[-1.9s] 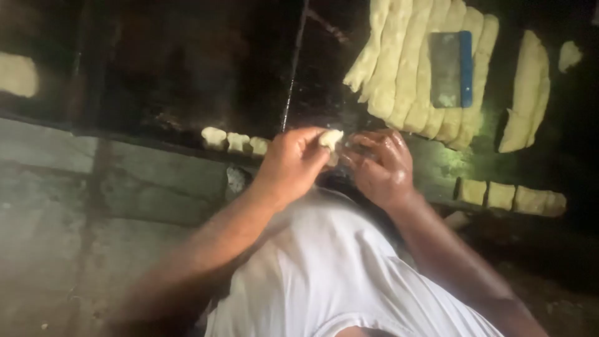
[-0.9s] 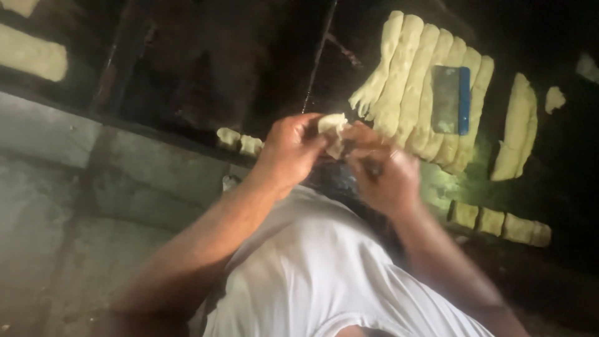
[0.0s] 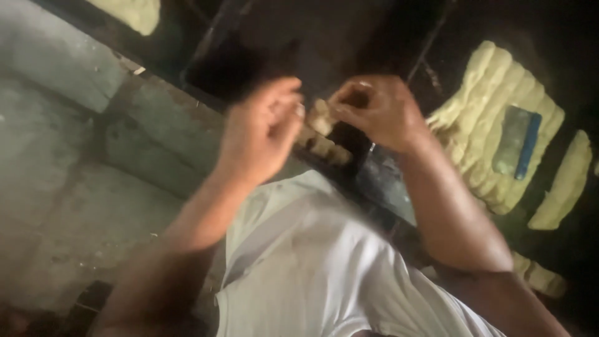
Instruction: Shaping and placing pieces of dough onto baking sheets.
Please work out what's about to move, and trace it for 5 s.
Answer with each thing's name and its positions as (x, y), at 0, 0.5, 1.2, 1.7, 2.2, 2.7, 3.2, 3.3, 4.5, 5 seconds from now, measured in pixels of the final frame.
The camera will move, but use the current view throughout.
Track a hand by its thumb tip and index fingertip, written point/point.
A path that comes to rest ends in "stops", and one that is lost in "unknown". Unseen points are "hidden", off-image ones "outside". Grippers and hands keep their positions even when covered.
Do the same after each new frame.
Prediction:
small dough piece: (320, 116) (283, 120) (284, 132) (328, 104) stops
small dough piece: (519, 265) (519, 265) (519, 265) (499, 249) (412, 154) (421, 128) (427, 160) (432, 159) (425, 140) (421, 143)
left hand: (304, 113)/(300, 92) (275, 115)/(285, 111) (276, 120)/(280, 120) (399, 159)/(413, 124) (412, 163)/(411, 148) (421, 133)/(427, 121) (427, 159)/(431, 156) (436, 152)/(445, 156) (427, 148)/(431, 140) (421, 140)/(427, 133)
right hand: (330, 109)/(332, 105) (365, 108)/(357, 100) (539, 220)/(539, 216) (499, 258)/(507, 248) (455, 132)/(466, 112) (422, 192)/(409, 179) (452, 156)/(454, 155) (421, 180)/(450, 156) (429, 168)/(438, 166) (485, 150)/(488, 115)

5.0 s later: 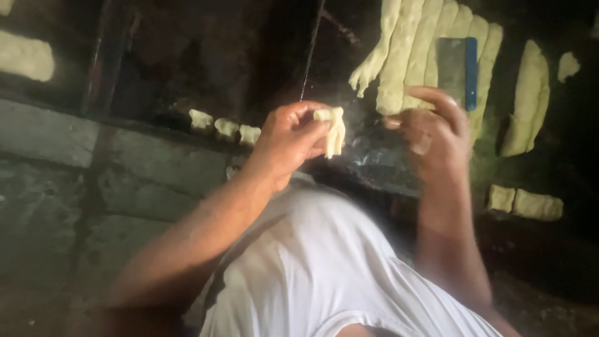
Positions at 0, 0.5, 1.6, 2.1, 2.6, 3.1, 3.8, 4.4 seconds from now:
small dough piece: (331, 126) (311, 127) (151, 141) (170, 142) (156, 132) (144, 125) stops
small dough piece: (502, 198) (502, 198) (502, 198) (502, 198) (502, 198) (490, 194) (330, 157) (355, 146)
small dough scrap: hidden hidden hidden (330, 135) (318, 124) stops
left hand: (327, 124)/(334, 115) (311, 127)/(319, 119) (149, 138)/(152, 125) (174, 133)/(174, 133) (177, 136)/(180, 133) (187, 104)/(182, 81) (318, 141)/(329, 137) (349, 155)/(340, 146)
right hand: (389, 116)/(384, 78) (328, 153)/(325, 150) (198, 124)/(197, 114) (336, 124)/(334, 122) (487, 163)/(484, 159) (505, 194)/(516, 182) (326, 190)/(336, 153) (370, 148)/(371, 136)

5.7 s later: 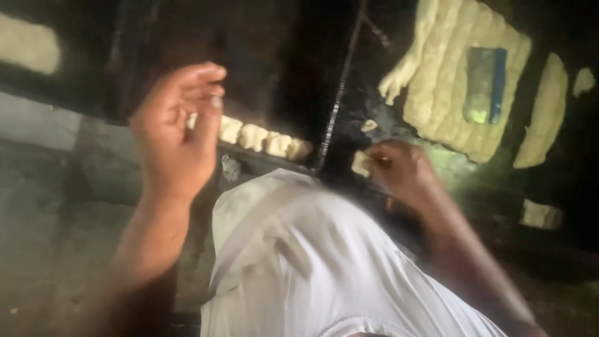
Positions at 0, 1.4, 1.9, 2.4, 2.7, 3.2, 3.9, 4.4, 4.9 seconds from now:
small dough piece: (362, 163) (200, 112) (212, 104) (200, 104) (193, 104) stops
small dough piece: (535, 214) hidden hidden (536, 221) (455, 210) (404, 164) (382, 155) (409, 158) (400, 151)
dough scraper with blue handle: (485, 85) (485, 85) (485, 85) (485, 85) (485, 85) (492, 94) (431, 141) (507, 110) (507, 110)
left hand: (218, 100)/(213, 77) (200, 108)/(205, 103) (213, 104)/(218, 98) (293, 109)/(299, 93) (438, 190)/(453, 153) (414, 167)/(413, 152) (384, 150)/(395, 127) (418, 162)/(432, 103) (417, 151)/(421, 135)
right hand: (371, 160)/(371, 154) (453, 147)/(451, 140) (542, 203)/(532, 199) (556, 230)/(572, 217) (483, 217)/(491, 199) (488, 90)/(538, 71) (436, 142)/(450, 128) (430, 152)/(422, 138) (420, 169)/(429, 166)

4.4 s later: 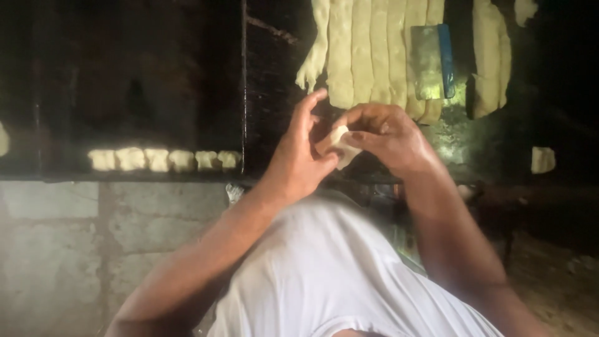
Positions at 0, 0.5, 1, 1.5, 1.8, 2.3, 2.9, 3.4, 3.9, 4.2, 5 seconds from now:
small dough piece: (343, 145) (332, 141) (330, 143) (286, 144) (313, 140) (304, 137) (295, 149) (246, 133) (69, 188) (69, 182) hidden
left hand: (337, 151)/(320, 91) (325, 141)/(326, 124) (317, 149)/(309, 149) (283, 151)/(273, 152) (321, 158)/(317, 149) (308, 140)/(316, 130) (243, 142)/(218, 95) (33, 194)/(16, 184) (0, 225)/outside (86, 207)/(61, 199) unknown
right hand: (347, 136)/(337, 125) (345, 156)/(349, 152) (355, 144)/(357, 132) (315, 131)/(312, 103) (321, 122)/(325, 119) (319, 160)/(315, 154) (313, 142)/(310, 135) (268, 129)/(267, 119) (84, 171)/(94, 160) (100, 165)/(95, 153) (558, 161)/(551, 152)

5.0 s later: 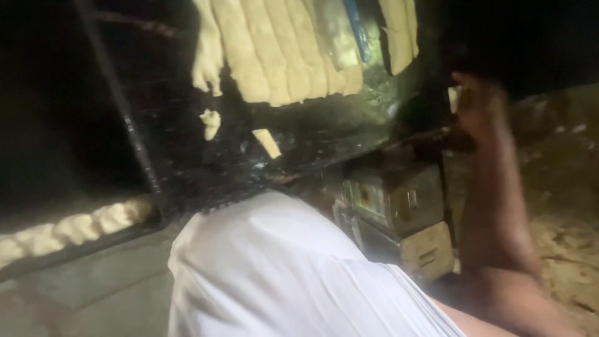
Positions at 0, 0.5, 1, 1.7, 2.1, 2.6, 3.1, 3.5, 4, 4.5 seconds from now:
small dough piece: (455, 98) (366, 145) (212, 157) (200, 158) (173, 169) (126, 187) (156, 167) (150, 171) (103, 222) (101, 212)
small dough scrap: (211, 124) (211, 124) (211, 124) (211, 124) (211, 124) (186, 136) (162, 161) stops
right hand: (460, 90)/(454, 84) (380, 145)/(377, 115) (230, 183)/(217, 152) (229, 154)/(224, 143) (201, 215)/(193, 169) (208, 142)/(188, 128) (199, 163)/(189, 163) (199, 181)/(199, 174) (145, 198)/(132, 191) (164, 150)/(150, 146)

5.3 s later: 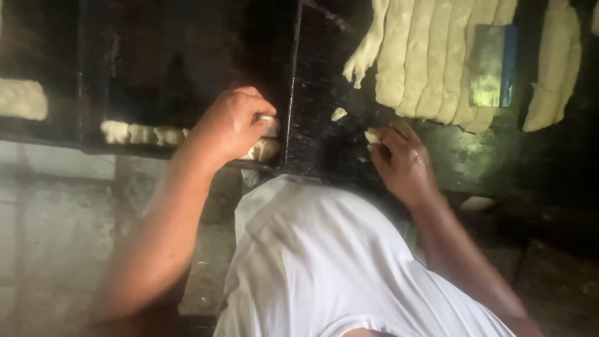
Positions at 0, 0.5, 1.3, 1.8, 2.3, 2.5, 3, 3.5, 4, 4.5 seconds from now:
small dough piece: (269, 124) (220, 116) stops
dough scraper with blue handle: (493, 66) (493, 66) (512, 75) (424, 36) stops
long dough strip: (495, 64) (495, 64) (495, 64) (483, 95) (494, 174) (466, 181) (535, 184) (558, 187) (546, 187) (542, 178)
left hand: (268, 120)/(272, 111) (268, 105)/(256, 78) (290, 123)/(288, 102) (412, 148)/(415, 120) (441, 152)/(457, 139) (410, 158)/(407, 147) (465, 175)/(453, 157) (482, 178)/(483, 159) (476, 176)/(479, 158) (455, 169)/(463, 150)
right hand: (373, 147)/(374, 129) (349, 128)/(344, 115) (512, 54)/(539, 22) (478, 112)/(498, 76) (555, 198)/(558, 188) (522, 204)/(527, 196) outside (572, 196)/(594, 176) (516, 197)/(537, 180) (478, 191)/(496, 170)

